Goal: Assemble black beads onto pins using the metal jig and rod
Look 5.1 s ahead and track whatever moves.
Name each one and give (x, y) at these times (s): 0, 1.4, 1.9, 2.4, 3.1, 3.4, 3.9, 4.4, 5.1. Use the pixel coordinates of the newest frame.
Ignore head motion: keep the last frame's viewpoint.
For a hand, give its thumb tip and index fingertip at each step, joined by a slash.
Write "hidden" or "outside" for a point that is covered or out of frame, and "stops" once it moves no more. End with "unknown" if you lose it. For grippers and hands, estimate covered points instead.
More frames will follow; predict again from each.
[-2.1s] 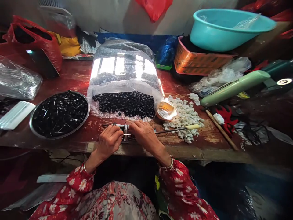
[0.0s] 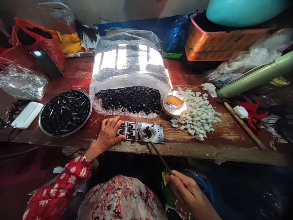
metal lever rod with yellow handle: (167, 167) hidden hidden hidden (189, 126) stops
pin with black beads: hidden hidden hidden (83, 108) (73, 99) hidden hidden hidden hidden
left hand: (126, 138)/(124, 121) (123, 135)/(126, 132) (125, 135)/(125, 135) (89, 107)/(91, 106) (80, 99)/(77, 95) (115, 111)/(115, 109) (121, 110)/(123, 110) (120, 130)/(124, 129) (121, 133)/(123, 131)

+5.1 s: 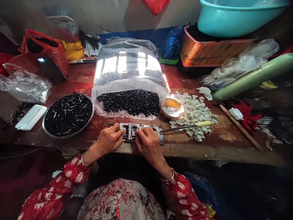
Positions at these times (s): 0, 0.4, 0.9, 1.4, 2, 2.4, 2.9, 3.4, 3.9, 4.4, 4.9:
left hand: (122, 135)/(124, 132) (122, 133)/(125, 131) (128, 112)/(130, 110) (126, 112)/(129, 112) (123, 128)/(126, 129) (122, 127)/(124, 128) (123, 127)/(125, 127) (122, 127)/(124, 126) stops
right hand: (138, 134)/(136, 136) (137, 134)/(136, 135) (138, 113)/(135, 111) (138, 111)/(136, 111) (138, 128)/(136, 129) (137, 127)/(137, 129) (156, 115)/(154, 116) (171, 109)/(169, 110) (174, 108)/(171, 109) (173, 108)/(170, 111) (173, 110)/(169, 112)

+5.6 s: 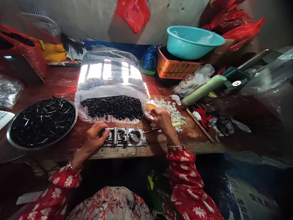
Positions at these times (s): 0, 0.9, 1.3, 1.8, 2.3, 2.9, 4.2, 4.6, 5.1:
metal lever rod with yellow handle: (160, 129) (160, 129) (160, 129) (160, 129) (160, 129) (160, 129) (164, 132) (166, 138) (166, 138)
left hand: (108, 131)/(109, 128) (112, 137)/(113, 137) (112, 137)/(113, 139) (114, 137)/(114, 137) (117, 134)/(115, 135) (116, 133)/(114, 135) (107, 135)/(109, 129) (108, 132)/(111, 130) (109, 131)/(110, 130)
right hand: (151, 113)/(150, 115) (120, 131)/(119, 134) (116, 131)/(113, 133) (133, 129)/(131, 130) (135, 135)/(133, 136) (134, 140)/(131, 140) (165, 131)/(166, 130) (167, 138)/(168, 137) (166, 138)/(168, 137)

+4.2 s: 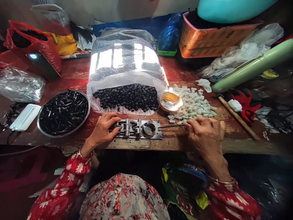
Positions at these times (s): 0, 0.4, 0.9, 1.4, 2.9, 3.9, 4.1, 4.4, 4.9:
metal lever rod with yellow handle: (185, 125) (187, 132) (186, 132) (186, 131) (186, 136) (170, 163) (169, 162) (167, 162) (159, 168)
left hand: (118, 127)/(121, 121) (120, 124)/(123, 122) (120, 123)/(122, 122) (120, 123)/(121, 123) (120, 124)/(123, 122) (120, 130)/(121, 121) (122, 133)/(121, 120) (124, 135)/(121, 119) (125, 136)/(121, 120)
right hand: (186, 124)/(188, 123) (188, 133)/(190, 131) (187, 132)/(189, 131) (187, 132)/(189, 131) (188, 136)/(189, 135) (170, 169)/(177, 182) (170, 167)/(170, 181) (168, 169)/(169, 181) (156, 173)/(155, 185)

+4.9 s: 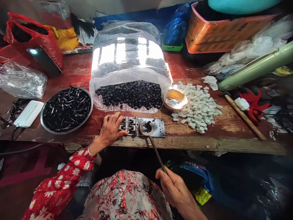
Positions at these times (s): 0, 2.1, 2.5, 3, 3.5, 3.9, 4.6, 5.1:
metal lever rod with yellow handle: (162, 165) (190, 137) (189, 121) (190, 119) stops
left hand: (128, 133)/(124, 117) (92, 111)/(93, 110) (120, 108)/(123, 106) (120, 109)/(122, 108) (123, 124)/(125, 121) (122, 123)/(124, 121) (123, 123)/(125, 119) (122, 121)/(123, 117)
right hand: (159, 170)/(157, 182) (183, 137)/(184, 132) (170, 124)/(169, 120) (138, 107)/(138, 109) (139, 106)/(138, 106) (139, 105)/(139, 105) (142, 127)/(139, 128) (138, 127)/(137, 128)

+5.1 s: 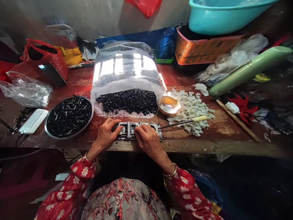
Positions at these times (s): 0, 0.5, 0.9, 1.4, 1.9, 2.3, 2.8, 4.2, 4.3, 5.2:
left hand: (121, 126)/(121, 122) (117, 113)/(117, 112) (117, 120)/(120, 118) (121, 133)/(124, 131) (121, 132)/(124, 130) (121, 131)/(123, 130) stops
right hand: (136, 131)/(135, 133) (133, 112)/(130, 113) (134, 113)/(132, 113) (138, 126)/(136, 126) (136, 126)/(136, 127) (138, 125)/(137, 126) (168, 107)/(167, 108) (133, 125)/(131, 128) stops

